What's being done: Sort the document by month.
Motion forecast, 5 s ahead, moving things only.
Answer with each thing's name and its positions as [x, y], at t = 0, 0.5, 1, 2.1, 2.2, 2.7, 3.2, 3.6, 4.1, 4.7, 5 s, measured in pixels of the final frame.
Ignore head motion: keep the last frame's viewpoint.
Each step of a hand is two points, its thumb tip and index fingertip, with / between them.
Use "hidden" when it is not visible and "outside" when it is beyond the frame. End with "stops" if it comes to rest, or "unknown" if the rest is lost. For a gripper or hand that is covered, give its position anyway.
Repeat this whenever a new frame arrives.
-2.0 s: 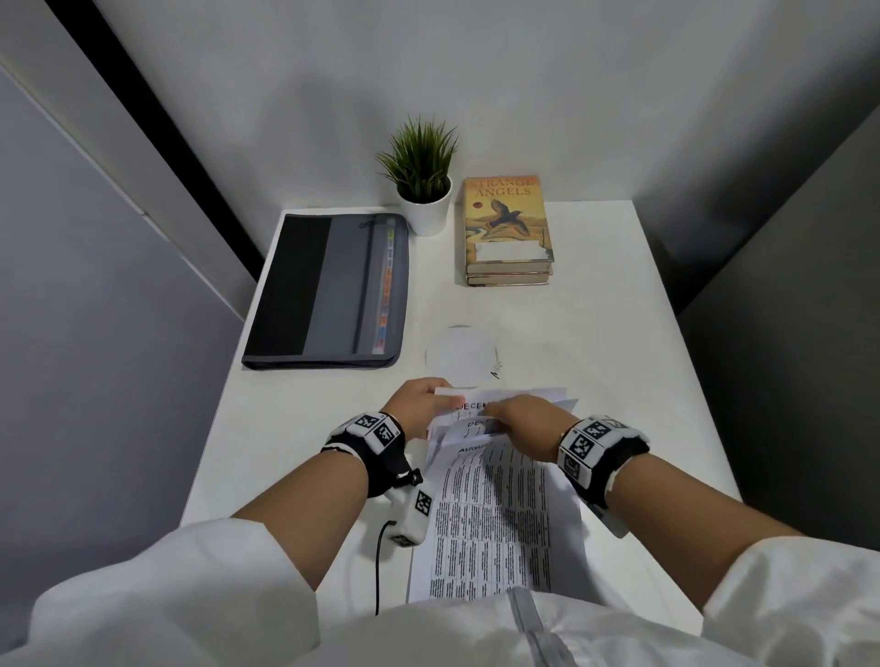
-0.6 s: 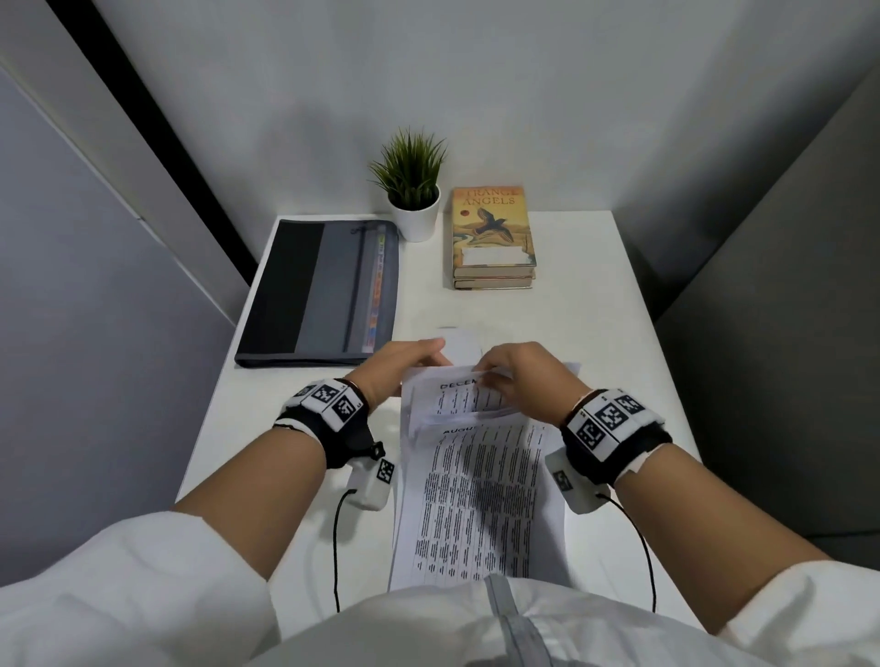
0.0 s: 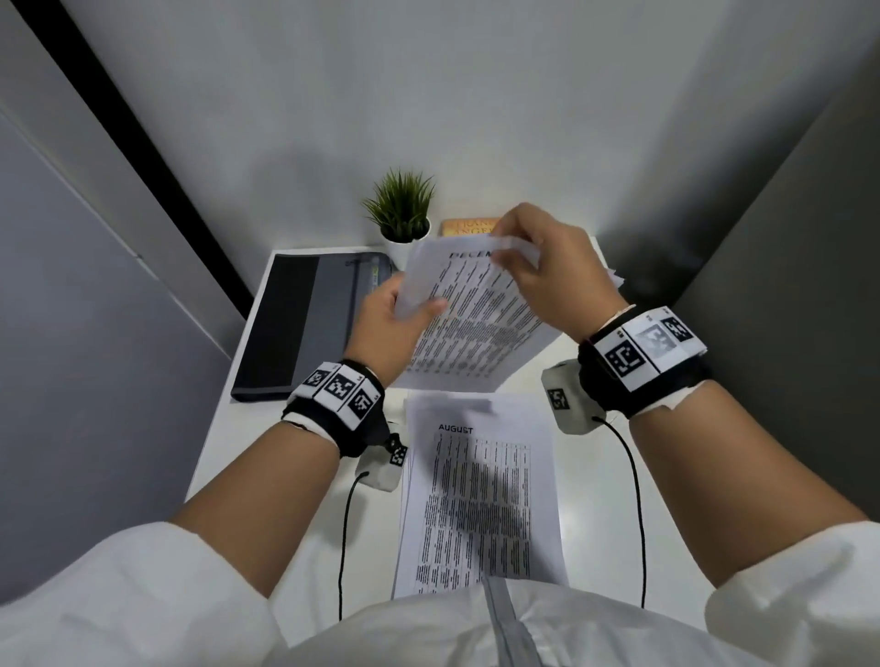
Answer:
printed sheets headed December: [478, 314] [492, 275] [491, 295] [604, 307] [618, 315] [579, 316] stops
left hand: [448, 296]/[440, 281] [437, 268]/[431, 257] [435, 301]/[418, 288] [473, 436]/[472, 405] [458, 445]/[464, 412] [441, 429]/[447, 411] [439, 431]/[443, 419] [438, 418]/[439, 427] [442, 429]/[441, 434] [454, 426]/[442, 434] [439, 430]/[437, 437]
right hand: [499, 251]/[496, 240] [539, 289]/[537, 272] [528, 315]/[523, 301] [612, 380]/[611, 380] [622, 382]/[625, 383] [599, 376]/[601, 373] [477, 432]/[476, 422] [488, 448]/[492, 451] [474, 437]/[488, 469] [496, 442]/[503, 456] [495, 422]/[506, 446]

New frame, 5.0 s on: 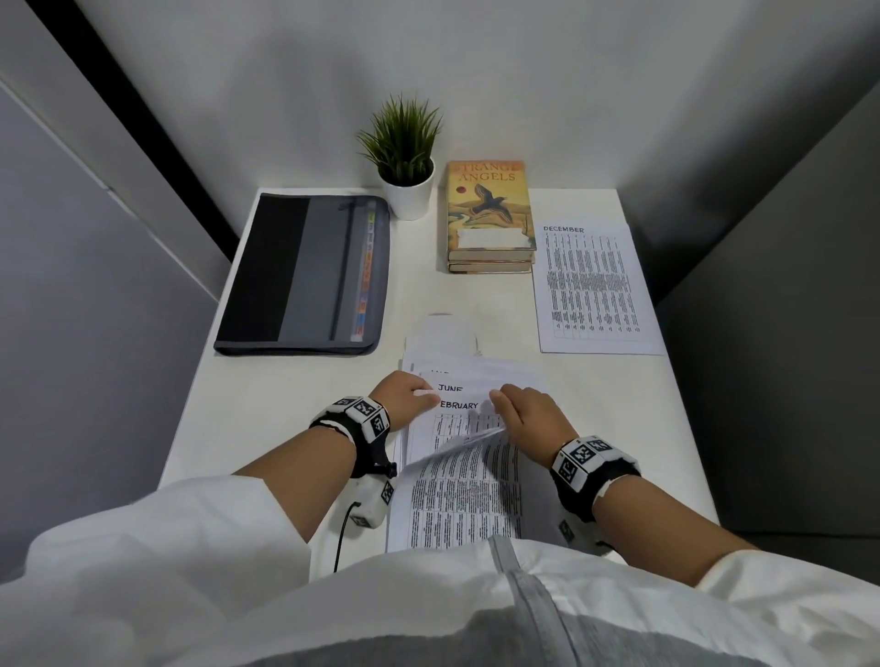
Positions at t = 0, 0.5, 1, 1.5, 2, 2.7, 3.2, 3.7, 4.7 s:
left hand: [435, 395]/[433, 402] [449, 402]/[439, 406] [438, 394]/[434, 401] [441, 391]/[436, 398] [436, 384]/[441, 393] [444, 407]/[440, 410] [431, 381]/[397, 355] [432, 382]/[429, 388] [432, 387]/[416, 400]
right hand: [495, 392]/[505, 416] [493, 399]/[491, 419] [501, 402]/[488, 403] [498, 400]/[501, 428] [494, 398]/[499, 422] [492, 409]/[478, 395] [494, 387]/[494, 410] [493, 397]/[485, 398] [493, 400]/[504, 422]

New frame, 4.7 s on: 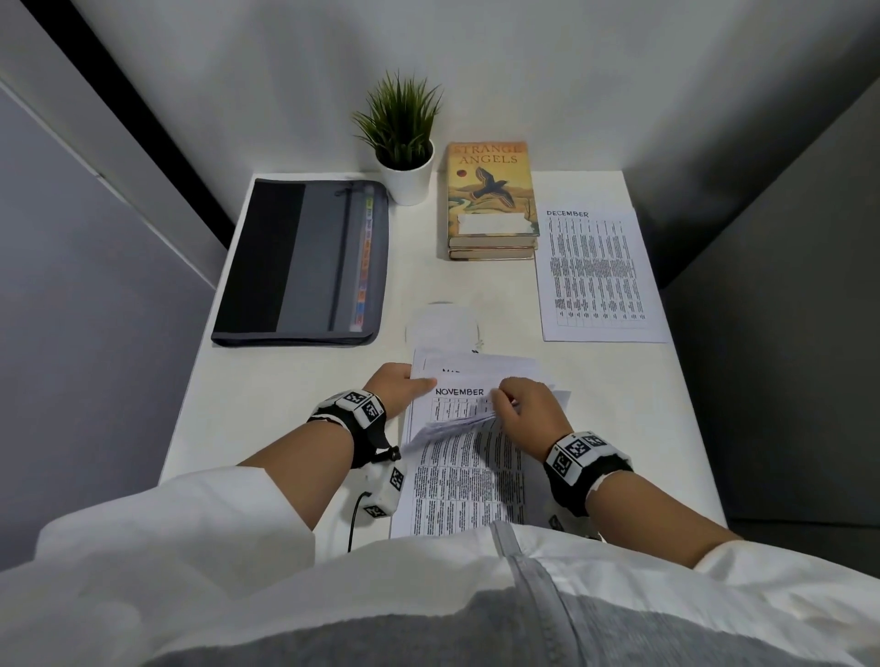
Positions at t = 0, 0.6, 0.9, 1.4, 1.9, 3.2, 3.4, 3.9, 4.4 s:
left hand: [434, 378]/[417, 390] [439, 372]/[435, 383] [435, 380]/[429, 390] [441, 375]/[432, 385] [446, 383]/[440, 382] [443, 393]/[442, 383] [443, 384]/[439, 387] [443, 399]/[442, 384] [440, 393]/[438, 385]
right hand: [496, 390]/[507, 413] [480, 415]/[490, 411] [483, 399]/[482, 400] [484, 423]/[482, 413] [486, 433]/[484, 422] [497, 443]/[486, 428] stops

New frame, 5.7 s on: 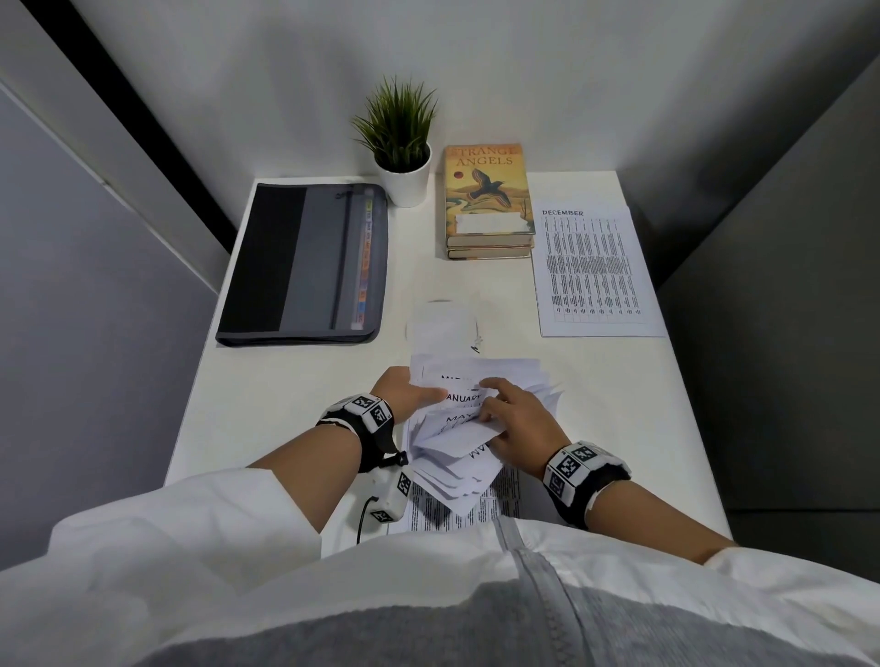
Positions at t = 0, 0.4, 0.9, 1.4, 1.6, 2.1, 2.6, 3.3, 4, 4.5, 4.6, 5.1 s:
left hand: [444, 391]/[435, 381] [434, 381]/[432, 387] [438, 370]/[433, 381] [448, 392]/[443, 381] [436, 365]/[431, 380] [431, 399]/[439, 389] [433, 407]/[441, 389] [436, 389]/[433, 385] [427, 396]/[424, 410] [426, 397]/[417, 387] [430, 395]/[411, 378] [421, 398]/[426, 397]
right hand: [498, 443]/[487, 427] [497, 441]/[484, 424] [499, 442]/[487, 426] [495, 437]/[483, 423] [498, 441]/[486, 424] [497, 445]/[485, 431] [491, 433]/[483, 425] [481, 425]/[474, 431] [482, 404]/[481, 398] [498, 443]/[485, 422] [496, 438]/[490, 417] [489, 418]/[474, 401]

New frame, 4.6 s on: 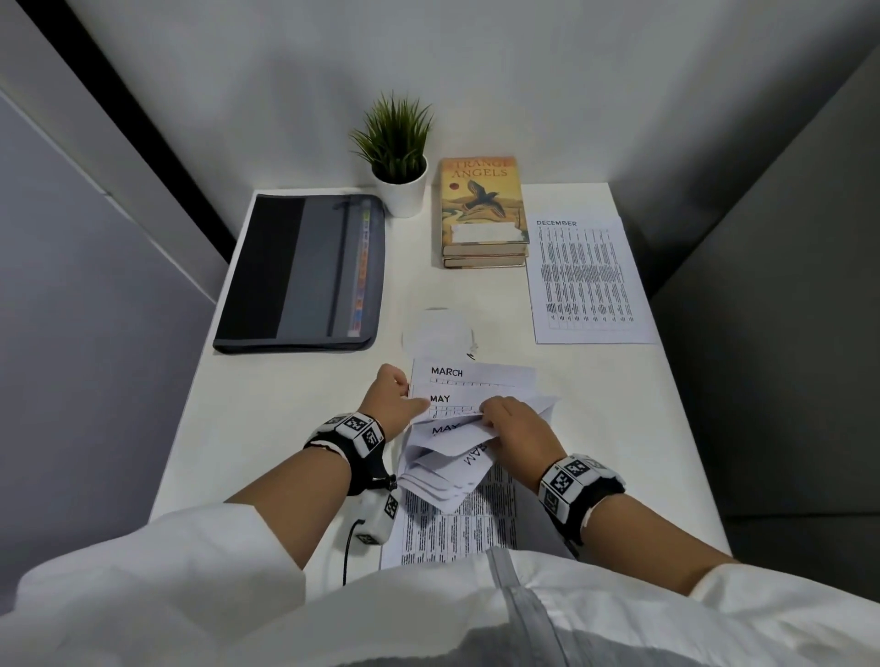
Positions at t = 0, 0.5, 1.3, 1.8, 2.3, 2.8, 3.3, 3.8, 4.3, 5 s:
left hand: [425, 401]/[406, 385] [417, 404]/[421, 403] [427, 401]/[426, 403] [433, 386]/[427, 401] [432, 397]/[427, 398] [438, 398]/[423, 417] [438, 408]/[433, 408] [433, 404]/[431, 408] [432, 400]/[427, 407] [438, 405]/[434, 397]
right hand: [491, 443]/[485, 422] [484, 423]/[469, 406] [476, 429]/[464, 419] [490, 444]/[481, 430] [482, 440]/[473, 420] [485, 442]/[472, 403] [485, 442]/[471, 410] [489, 441]/[479, 430] [484, 443]/[478, 431] [479, 449]/[478, 434]

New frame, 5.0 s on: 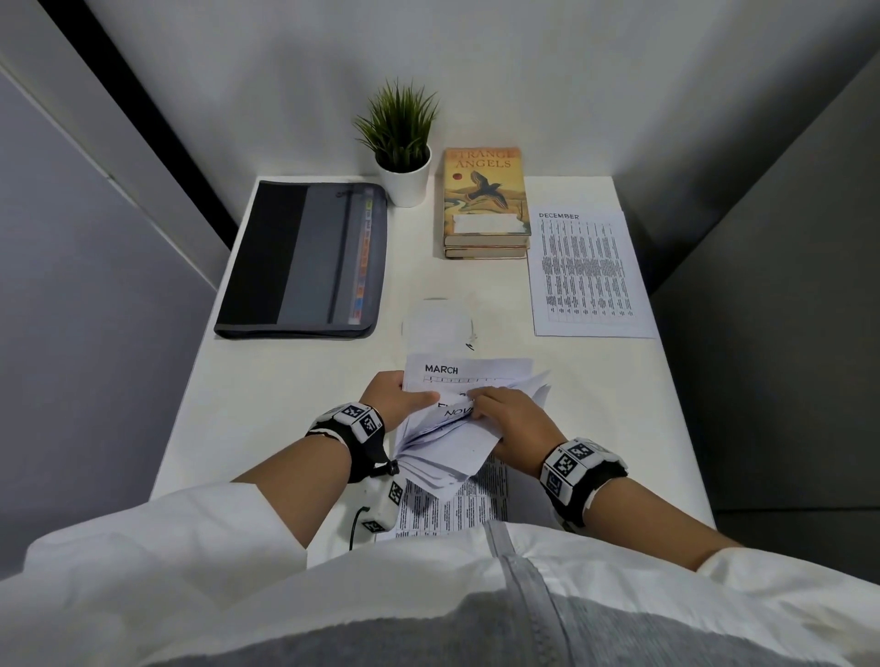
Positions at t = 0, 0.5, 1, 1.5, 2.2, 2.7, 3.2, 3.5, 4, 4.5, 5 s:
left hand: [436, 393]/[433, 386] [434, 392]/[430, 391] [432, 390]/[431, 389] [429, 387]/[428, 388] [436, 393]/[432, 386] [435, 388]/[428, 388] [425, 375]/[413, 394] [432, 381]/[423, 374] [432, 366]/[432, 366] [428, 356]/[422, 359] [404, 352]/[417, 348]
right hand: [475, 437]/[474, 423] [476, 443]/[475, 425] [477, 444]/[475, 424] [477, 445]/[475, 425] [476, 443]/[474, 425] [481, 441]/[477, 422] [481, 440]/[473, 422] [482, 441]/[475, 424] [486, 442]/[475, 424] [478, 418]/[472, 408] [479, 421]/[471, 407]

